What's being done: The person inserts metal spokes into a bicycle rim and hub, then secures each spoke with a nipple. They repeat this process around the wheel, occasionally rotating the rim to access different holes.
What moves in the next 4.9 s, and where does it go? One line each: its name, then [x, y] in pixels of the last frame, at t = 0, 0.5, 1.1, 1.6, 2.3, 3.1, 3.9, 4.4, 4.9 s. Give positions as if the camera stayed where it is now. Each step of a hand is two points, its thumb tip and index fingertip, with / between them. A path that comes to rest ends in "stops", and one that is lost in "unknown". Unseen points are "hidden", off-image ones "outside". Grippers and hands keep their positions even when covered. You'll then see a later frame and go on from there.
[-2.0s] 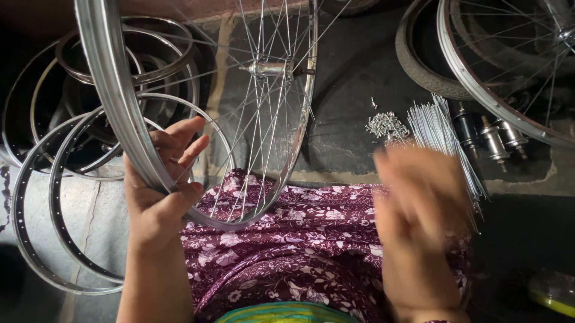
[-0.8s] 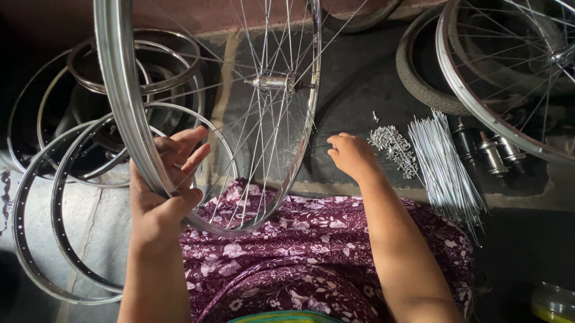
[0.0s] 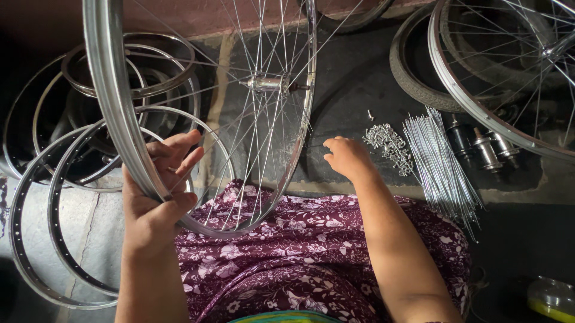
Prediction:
partly laced silver bicycle wheel: [214, 87] [214, 86] [214, 87] [213, 89] [211, 90] [209, 88] [203, 87] [203, 88] [188, 98]
thin metal spoke: hidden hidden hidden hidden hidden hidden hidden [341, 24] [305, 56]
left hand: [193, 198]/[162, 148] [188, 199]/[160, 149] [190, 199]/[161, 153] [193, 200]/[164, 155] [191, 202]/[165, 157] [183, 205]/[157, 156] [156, 204]/[135, 158] [153, 217]/[133, 165] [145, 224]/[133, 171]
right hand: [326, 156]/[326, 144] [327, 157]/[328, 145] [327, 157]/[327, 144] [327, 159]/[328, 146] [328, 161]/[329, 148] [329, 163]/[330, 149] [329, 166]/[329, 152] [327, 185]/[326, 172] [326, 196]/[326, 184]

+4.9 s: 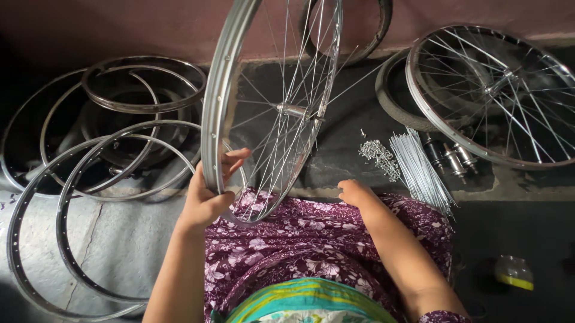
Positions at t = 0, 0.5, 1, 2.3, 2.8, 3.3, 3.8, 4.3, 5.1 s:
partly laced silver bicycle wheel: [274, 103] [270, 109] [272, 110] [279, 108] [278, 108] [285, 110] [281, 104] [273, 107] [270, 99]
thin metal spoke: [361, 79] [351, 85] [353, 87] [269, 125] [268, 112] [266, 119] [272, 110] [266, 106] [255, 99]
left hand: [229, 198]/[229, 154] [227, 196]/[225, 153] [227, 198]/[228, 172] [242, 198]/[242, 157] [239, 205]/[245, 165] [240, 207]/[246, 179] [247, 215]/[248, 184] [253, 167]/[215, 117] [233, 132]/[240, 105]
right hand: [337, 195]/[336, 186] [328, 183]/[330, 180] [336, 95]/[341, 85] [273, 129]/[260, 117] [285, 107]/[297, 109] [253, 113]/[268, 118] [274, 86]/[275, 101] [268, 112]/[263, 112] [367, 140]/[368, 135]

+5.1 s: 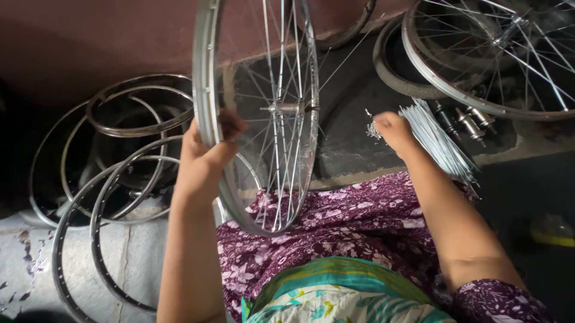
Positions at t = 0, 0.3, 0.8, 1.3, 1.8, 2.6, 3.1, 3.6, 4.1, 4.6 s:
partly laced silver bicycle wheel: [262, 106] [265, 96] [272, 88] [271, 87] [272, 87] [281, 96] [307, 108] [306, 115] [315, 117] [307, 122]
thin metal spoke: [247, 109] [246, 89] [254, 89] [245, 88] [250, 86] hidden hidden hidden hidden hidden
small metal spoke nipple: hidden hidden hidden hidden hidden hidden [345, 230] [348, 248] [375, 194] [356, 185]
left hand: [232, 147]/[234, 118] [231, 145]/[222, 137] [239, 154]/[241, 129] [231, 153]/[235, 130] [237, 146]/[231, 133] [325, 148]/[315, 138] [347, 171]/[352, 166] [348, 185]/[355, 183] [355, 181]/[362, 175] [354, 181]/[361, 175]
right hand: [372, 122]/[373, 116] [399, 131]/[397, 127] [372, 136]/[375, 138] [376, 141]/[375, 141] [370, 141]/[371, 141] [323, 220]/[319, 214] [352, 231]/[347, 226] [355, 251]/[350, 244] [384, 198]/[382, 189] [366, 194]/[359, 185]

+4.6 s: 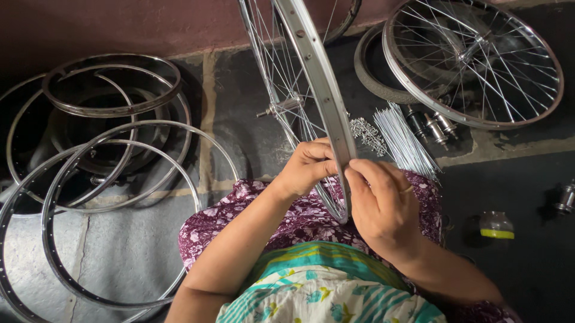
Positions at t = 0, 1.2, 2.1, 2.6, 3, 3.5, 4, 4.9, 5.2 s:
left hand: [340, 167]/[347, 162] [342, 170]/[350, 166] [339, 172]/[348, 166] [339, 172]/[349, 162] [339, 169]/[351, 165] [340, 172]/[342, 164] [338, 176]/[342, 175] stops
right hand: [355, 176]/[350, 167] [356, 184]/[363, 166] [351, 188]/[347, 174] [359, 190]/[372, 171] [357, 186]/[362, 173] [350, 174]/[349, 168] [331, 188]/[368, 154] [331, 201]/[350, 171] [356, 182]/[355, 178]

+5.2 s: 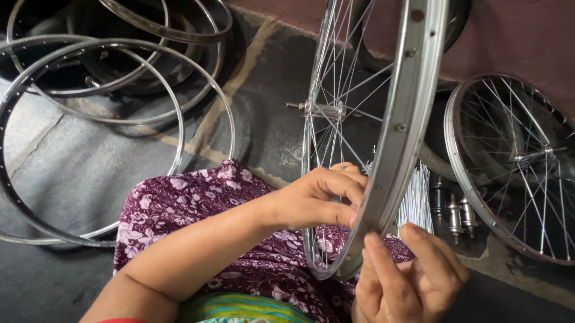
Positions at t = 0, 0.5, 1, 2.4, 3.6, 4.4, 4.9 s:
partly laced silver bicycle wheel: [359, 117] [356, 121] [352, 121] [298, 84] [274, 83] [289, 93] [298, 94]
thin metal spoke: hidden hidden hidden [430, 85] [255, 126] [272, 124] [281, 104]
left hand: [354, 228]/[358, 223] [354, 225]/[359, 221] [353, 225]/[359, 221] [205, 150]/[202, 119] [184, 172]/[183, 142] [201, 191]/[217, 158] [200, 196]/[223, 165]
right hand: [370, 246]/[372, 243] [360, 239]/[367, 238] [359, 238]/[361, 235] [348, 150]/[357, 137] [268, 112]/[241, 102] [298, 106]/[303, 101] [293, 110]/[284, 95]

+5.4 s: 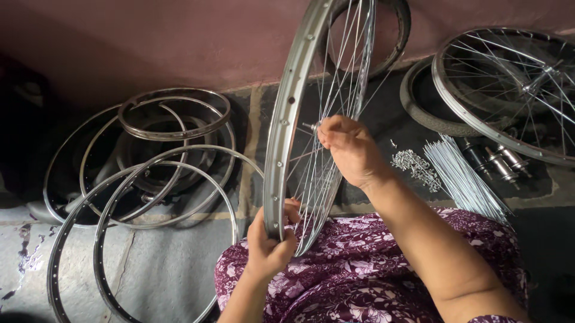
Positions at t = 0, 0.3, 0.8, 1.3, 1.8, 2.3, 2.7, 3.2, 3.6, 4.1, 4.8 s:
partly laced silver bicycle wheel: [316, 126] [320, 121] [318, 118] [324, 121] [314, 110] [314, 109] [317, 109] [345, 121] [349, 132] [362, 133] [372, 136]
thin metal spoke: [310, 153] [311, 143] [314, 141] hidden hidden hidden hidden hidden hidden hidden hidden
small metal spoke nipple: hidden hidden hidden hidden hidden hidden hidden hidden [375, 269] [390, 278] [424, 219]
left hand: [289, 233]/[288, 217] [302, 235]/[299, 229] [315, 165]/[314, 133] [312, 182]/[304, 168] [315, 170]/[304, 153] [317, 173]/[308, 153] [320, 172]/[314, 151] [382, 194]/[372, 182] [381, 211]/[393, 204] [405, 220]/[409, 215] [407, 213]/[412, 209]
right hand: [328, 137]/[325, 138] [322, 129]/[321, 127] [309, 140]/[309, 136] [420, 149]/[421, 146] [403, 164]/[404, 163] [404, 163]/[401, 164] [406, 150]/[406, 148] [380, 260]/[374, 256] [382, 275]/[374, 268] [397, 285]/[388, 275] [431, 225]/[432, 221]

